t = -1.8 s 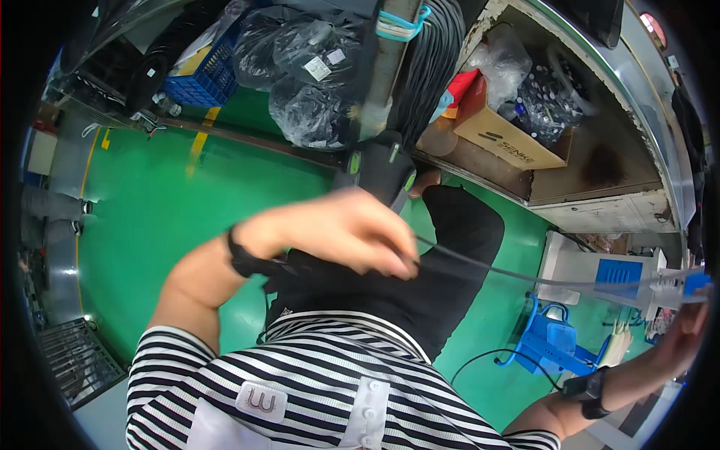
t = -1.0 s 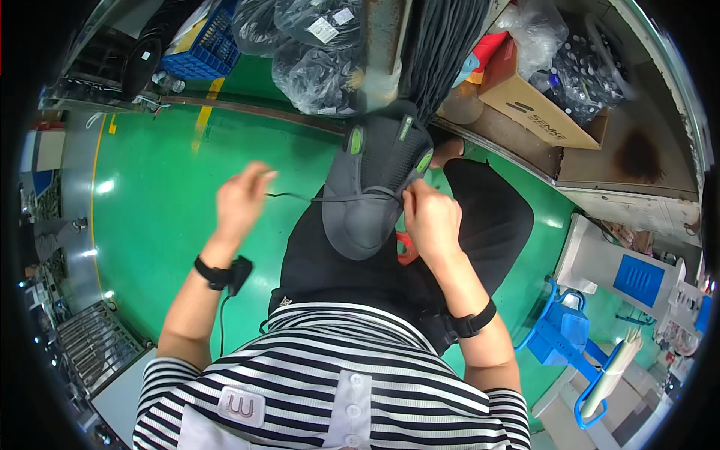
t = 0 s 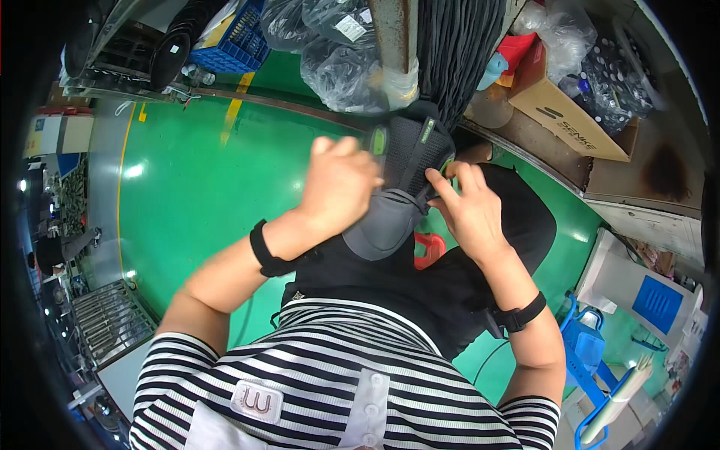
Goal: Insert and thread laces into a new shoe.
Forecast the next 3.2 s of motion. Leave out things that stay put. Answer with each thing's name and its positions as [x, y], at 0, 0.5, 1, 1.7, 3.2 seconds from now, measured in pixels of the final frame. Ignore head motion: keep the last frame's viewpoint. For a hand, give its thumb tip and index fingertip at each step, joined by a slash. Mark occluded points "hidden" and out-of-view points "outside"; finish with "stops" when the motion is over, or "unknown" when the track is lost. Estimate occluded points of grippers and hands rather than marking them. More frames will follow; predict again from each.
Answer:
grey shoe upper with green accents: [397, 186] [391, 188] [386, 205] [397, 186] [400, 196]
grey shoelace: [399, 197] [382, 185] [386, 180] [393, 186] [392, 188]
left hand: [379, 180]/[368, 179] [368, 180]/[362, 166] [392, 160]/[400, 152] [190, 120]/[197, 117] [369, 167]/[369, 161]
right hand: [439, 200]/[435, 174] [421, 194]/[427, 190] [387, 201]/[387, 201] [582, 240]/[584, 228] [442, 199]/[449, 189]

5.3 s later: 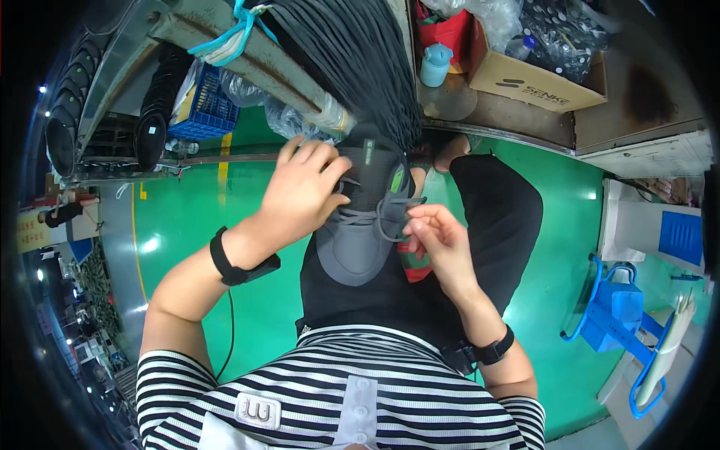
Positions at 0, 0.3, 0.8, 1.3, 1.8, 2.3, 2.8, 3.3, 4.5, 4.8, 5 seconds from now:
grey shoelace: [369, 217] [371, 215] [367, 211] [360, 210] [366, 205] [360, 197] [350, 200] [360, 201] [361, 202] [345, 200] [361, 203]
left hand: [347, 197]/[345, 177] [363, 196]/[362, 184] [374, 165]/[368, 162] [345, 202]/[338, 193] [359, 193]/[352, 188] [336, 184]/[330, 182] [257, 162]/[255, 160] [302, 188]/[298, 169] [289, 203]/[302, 185] [158, 201]/[167, 199] [273, 196]/[280, 181]
right hand: [407, 219]/[403, 213] [402, 205]/[398, 200] [388, 187]/[389, 178] [380, 186]/[380, 171] [385, 191]/[385, 179] [396, 189]/[396, 183] [459, 151]/[458, 157] [489, 182]/[488, 170] [392, 196]/[407, 214] [381, 207]/[391, 213] [417, 192]/[414, 179]

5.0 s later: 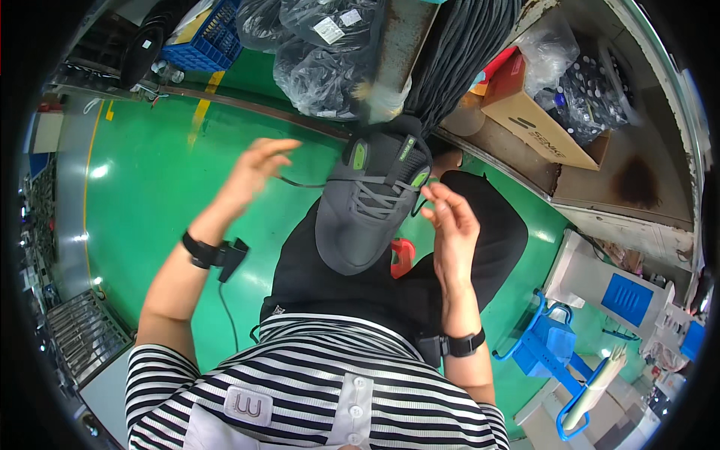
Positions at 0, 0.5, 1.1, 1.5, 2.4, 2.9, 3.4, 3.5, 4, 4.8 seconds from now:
grey shoelace: [377, 192] [380, 193] [378, 198] [381, 190] [364, 176] [380, 186] [381, 187] [382, 187] [386, 192] [367, 190]
left hand: [280, 155]/[292, 140] [344, 163]/[351, 154] [353, 169]/[359, 165] [350, 164]/[363, 153] [402, 216]/[415, 170] [330, 134]/[325, 130] [347, 153]/[342, 152] [348, 152]/[342, 152] [364, 151]/[362, 140] [354, 164]/[357, 146]
right hand: [436, 199]/[434, 186] [423, 194]/[424, 195] [432, 190]/[429, 173] [425, 194]/[431, 178] [446, 198]/[434, 194] [450, 194]/[450, 194] [433, 183]/[439, 187] [432, 182]/[439, 186] [429, 178]/[428, 163] [373, 155]/[374, 152]

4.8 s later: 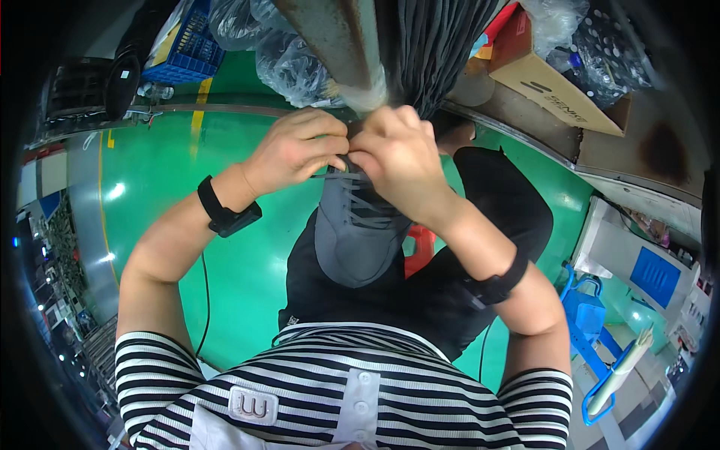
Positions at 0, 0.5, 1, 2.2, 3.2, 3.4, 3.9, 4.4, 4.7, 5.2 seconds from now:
grey shoe upper with green accents: [360, 214] [371, 192] [189, 330] hidden hidden hidden hidden hidden hidden hidden
grey shoelace: [361, 197] [386, 177] hidden hidden hidden hidden hidden hidden hidden hidden
grey shoe upper with green accents: hidden hidden hidden [429, 234] [369, 237] [369, 237] [369, 237] [369, 237] [363, 232] [364, 217]
grey shoelace: hidden hidden hidden hidden [344, 329] [299, 231] [449, 274] [399, 301] [375, 316] [378, 313]
left hand: [343, 168]/[343, 148] [323, 128]/[345, 126] outside [412, 283]/[430, 145] [138, 240]/[235, 166] [112, 178]/[111, 168] [159, 212]/[160, 202] [236, 192]/[243, 185] [345, 227]/[344, 220] [343, 226]/[339, 224]
right hand: [362, 155]/[362, 152] [461, 132]/[450, 133] [501, 211]/[462, 147] [573, 207]/[536, 155] [389, 325]/[386, 319] [530, 272]/[518, 264] [632, 270]/[634, 265] [540, 222]/[534, 218] [413, 236]/[416, 210] [406, 227]/[402, 216]

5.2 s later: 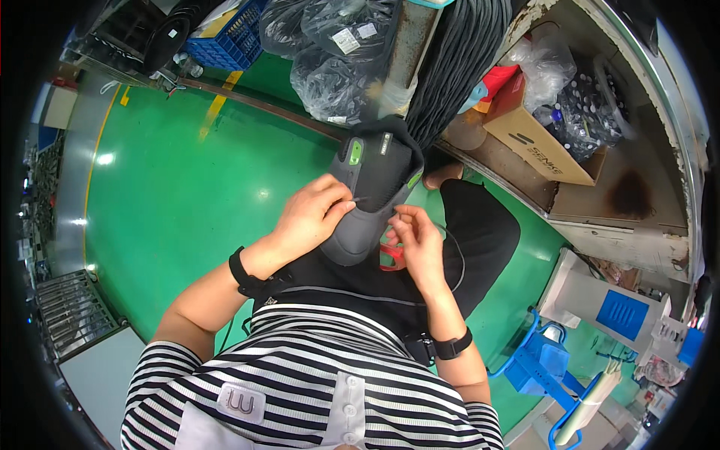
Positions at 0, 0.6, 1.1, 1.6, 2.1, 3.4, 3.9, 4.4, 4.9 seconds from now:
grey shoe upper with green accents: [370, 195] [359, 186] [360, 187] [364, 207] [375, 191] [379, 189] [367, 196] [360, 198] [377, 180]
grey shoelace: [360, 294] [353, 289] [348, 290] [360, 296] [361, 295] [365, 276] [340, 198] [495, 191] [479, 246]
left hand: [348, 203]/[345, 201] [330, 197]/[325, 198] [342, 198]/[331, 201] [346, 217]/[359, 202] [347, 199]/[350, 181] [366, 171]/[372, 160] [310, 220]/[301, 218] [348, 291]/[361, 253] [391, 270]/[400, 244]
right hand: [398, 220]/[395, 212] [380, 209]/[383, 211] [388, 211]/[388, 204] [401, 226]/[400, 211] [393, 215]/[401, 205] [368, 179]/[364, 180] [388, 196]/[379, 182] [663, 196]/[653, 168] unknown

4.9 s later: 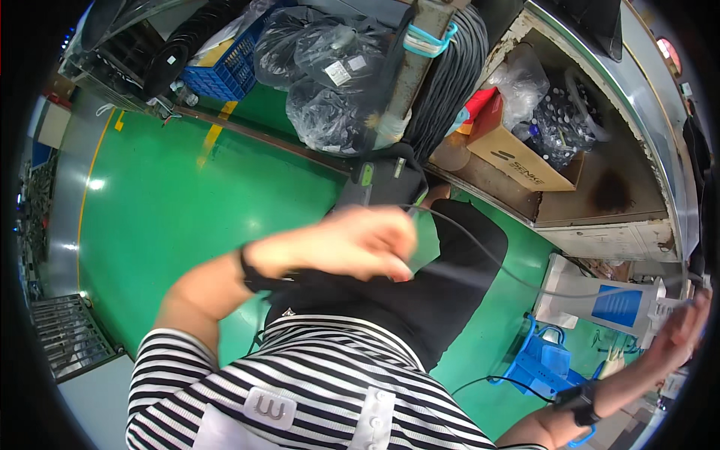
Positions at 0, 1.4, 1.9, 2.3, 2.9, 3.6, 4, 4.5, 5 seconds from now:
grey shoelace: [472, 245] [321, 221] [361, 216] [325, 219] [374, 221] [377, 221] [374, 217] [378, 221] [385, 199]
left hand: [401, 273]/[406, 252] [107, 187]/[109, 185] [286, 168]/[288, 169] [73, 166]/[73, 172] [352, 206]/[345, 203] [365, 206]/[356, 201] [353, 206]/[363, 194] [369, 207]/[361, 202] [396, 179]/[393, 176]

